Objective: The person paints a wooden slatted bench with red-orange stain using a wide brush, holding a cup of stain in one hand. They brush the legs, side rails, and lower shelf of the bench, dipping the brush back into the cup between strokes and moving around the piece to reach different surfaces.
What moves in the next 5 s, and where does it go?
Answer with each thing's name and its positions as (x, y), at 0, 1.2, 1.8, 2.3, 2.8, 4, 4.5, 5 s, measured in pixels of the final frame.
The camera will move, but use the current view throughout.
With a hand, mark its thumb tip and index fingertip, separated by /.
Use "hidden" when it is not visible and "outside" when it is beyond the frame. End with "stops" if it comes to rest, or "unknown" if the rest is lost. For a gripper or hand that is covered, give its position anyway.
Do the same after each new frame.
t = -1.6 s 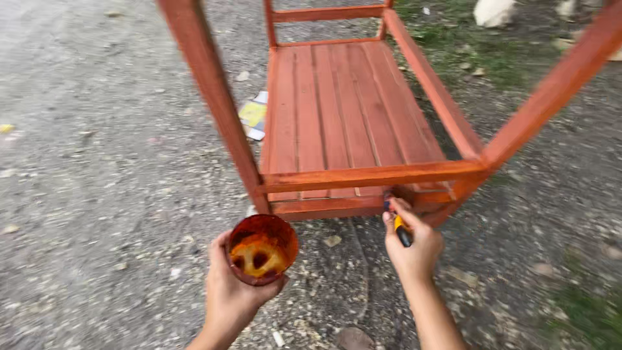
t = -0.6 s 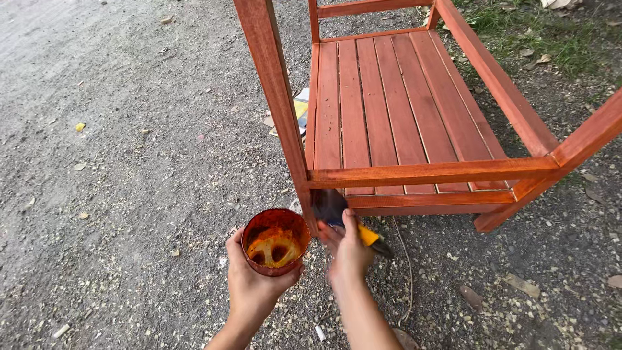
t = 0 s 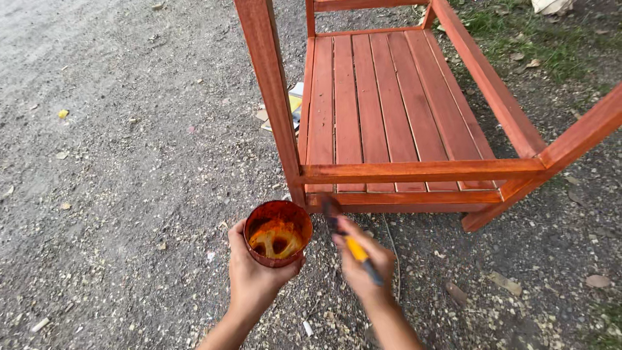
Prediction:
red-stained plastic cup: (278, 233) (303, 249) (343, 268) (342, 247) (322, 245) stops
paintbrush with yellow and black handle: (348, 238) (429, 257) (360, 289) (443, 276) (377, 259) (465, 267) (518, 255) (480, 247)
left hand: (302, 256)/(253, 218) (324, 276)/(278, 226) (356, 294)/(334, 239) (356, 279)/(318, 222) (345, 276)/(300, 226) stops
right hand: (347, 244)/(352, 226) (418, 253)/(432, 237) (356, 299)/(348, 277) (432, 282)/(433, 250) (374, 263)/(388, 248) (460, 257)/(471, 246) (496, 246)/(511, 237) (472, 241)/(486, 233)

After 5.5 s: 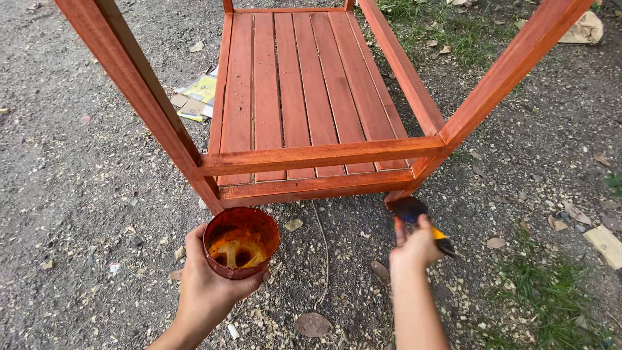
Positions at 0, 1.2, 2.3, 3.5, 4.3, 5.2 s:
red-stained plastic cup: (241, 242) (252, 235) (250, 237) (237, 244) (196, 235) (157, 244)
paintbrush with yellow and black handle: (423, 224) (518, 181) (376, 214) (374, 220) (399, 254) (271, 222)
left hand: (265, 273)/(217, 223) (280, 259)/(227, 210) (276, 269)/(227, 214) (266, 274)/(214, 221) (233, 262)/(175, 218) (196, 268)/(132, 231)
right hand: (428, 220)/(427, 221) (531, 181)/(518, 169) (382, 233)/(380, 199) (376, 229)/(378, 205) (387, 251)/(402, 240) (262, 222)/(269, 212)

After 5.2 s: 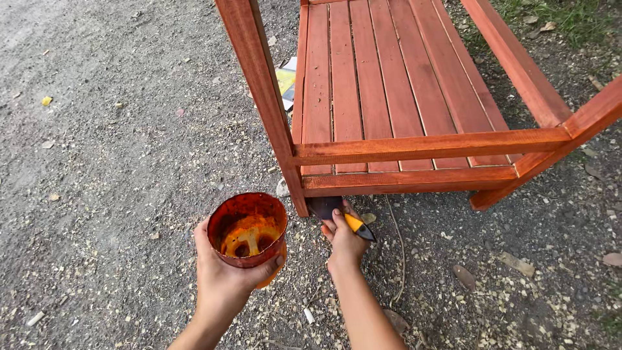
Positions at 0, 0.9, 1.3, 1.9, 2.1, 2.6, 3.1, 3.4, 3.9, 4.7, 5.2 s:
red-stained plastic cup: (248, 229) (254, 229) (250, 229) (279, 245) (292, 243) (292, 237) (274, 234) (264, 233) (258, 229) (261, 226) (265, 223)
paintbrush with yellow and black handle: (342, 216) (351, 212) (335, 221) (366, 250) (318, 252) (365, 250) (359, 224) (382, 229) (416, 219) (325, 211) (343, 213)
left hand: (282, 256)/(227, 216) (289, 256)/(234, 215) (284, 255)/(231, 214) (302, 269)/(255, 213) (304, 262)/(276, 218) (309, 267)/(268, 215) (295, 265)/(248, 216) (285, 263)/(236, 217) (281, 258)/(229, 212) (286, 250)/(233, 210) (290, 248)/(236, 203)
right hand: (333, 215)/(340, 206) (339, 209)/(345, 199) (327, 218)/(334, 206) (360, 254)/(356, 228) (302, 258)/(300, 234) (355, 263)/(350, 234) (361, 227)/(350, 216) (377, 232)/(365, 227) (422, 226)/(399, 225) (345, 225)/(328, 218) (365, 230)/(351, 223)

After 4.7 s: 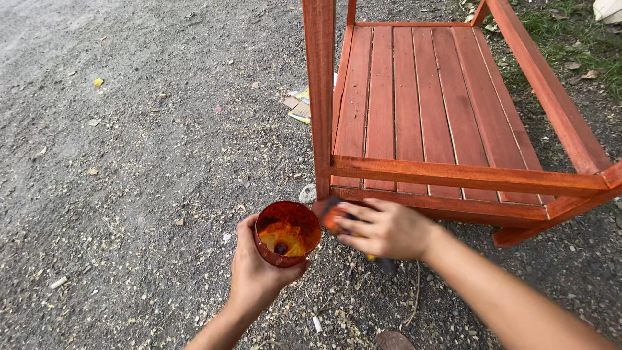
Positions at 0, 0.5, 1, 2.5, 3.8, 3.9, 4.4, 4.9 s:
red-stained plastic cup: (287, 233) (292, 231) (296, 233) (321, 237) (289, 226) (292, 227) (291, 231) (289, 225)
paintbrush with yellow and black handle: (348, 228) (365, 233) (502, 249) (467, 274) (403, 252) (418, 253) (498, 260) (503, 257)
left hand: (308, 261)/(263, 214) (312, 260)/(267, 208) (317, 264)/(274, 211) (342, 269)/(300, 214) (315, 257)/(270, 211) (316, 257)/(271, 211) (312, 260)/(269, 213) (315, 256)/(270, 206)
right hand: (365, 245)/(350, 235) (384, 253)/(371, 244) (531, 270)/(492, 254) (477, 270)/(488, 258) (421, 248)/(421, 248) (431, 246)/(430, 250) (486, 244)/(484, 245) (489, 248)/(494, 248)

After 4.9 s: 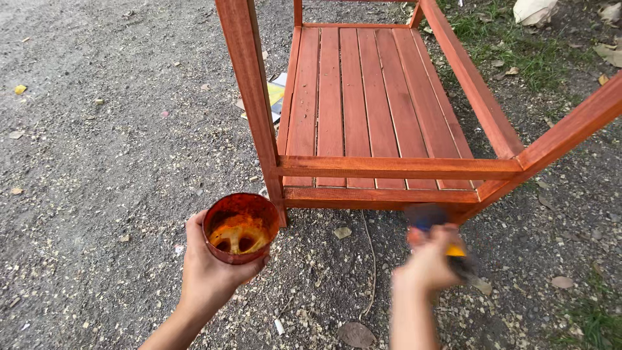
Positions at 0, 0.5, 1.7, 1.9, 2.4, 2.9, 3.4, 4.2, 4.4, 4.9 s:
red-stained plastic cup: (240, 228) (218, 224) (247, 233) (261, 244) (247, 242) (216, 235) (213, 228) (206, 218) (215, 218) (225, 211)
paintbrush with yellow and black handle: (442, 239) (426, 238) (364, 228) (298, 244) (269, 275) (292, 249) (298, 220) (298, 240) (298, 223) (304, 226)
left hand: (269, 257)/(220, 211) (250, 248)/(193, 208) (262, 265)/(219, 208) (279, 269)/(236, 211) (254, 271)/(223, 221) (236, 262)/(188, 221) (233, 255)/(183, 216) (231, 246)/(177, 207) (237, 244)/(183, 205) (247, 237)/(194, 198)
right hand: (430, 232)/(434, 231) (412, 228)/(419, 224) (349, 225)/(347, 207) (289, 248)/(285, 226) (267, 280)/(251, 260) (306, 251)/(284, 248) (306, 216)/(288, 215) (300, 243)/(287, 232) (303, 227)/(292, 215) (305, 232)/(297, 217)

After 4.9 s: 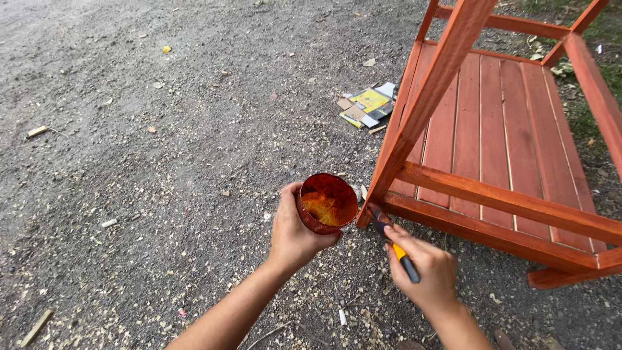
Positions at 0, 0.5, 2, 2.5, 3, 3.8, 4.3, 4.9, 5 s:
red-stained plastic cup: (327, 203) (323, 203) (325, 206) (366, 252) (334, 226) (314, 202) (334, 180) (349, 160) (352, 158)
paintbrush with yellow and black handle: (392, 240) (368, 236) (410, 224) (382, 264) (409, 253) (415, 204) (472, 127) (466, 155) (551, 105)
left hand: (340, 233)/(303, 184) (337, 233)/(299, 184) (336, 238)/(303, 185) (366, 268)/(358, 217) (338, 257)/(317, 205) (328, 231)/(291, 184) (349, 209)/(309, 154) (370, 193)/(323, 137) (374, 194)/(327, 138)
right hand: (391, 245)/(387, 229) (370, 242)/(365, 230) (413, 229)/(407, 212) (375, 272)/(368, 255) (401, 265)/(392, 242) (426, 222)/(409, 200) (483, 142)/(470, 106) (483, 166)/(479, 147) (535, 143)/(539, 115)

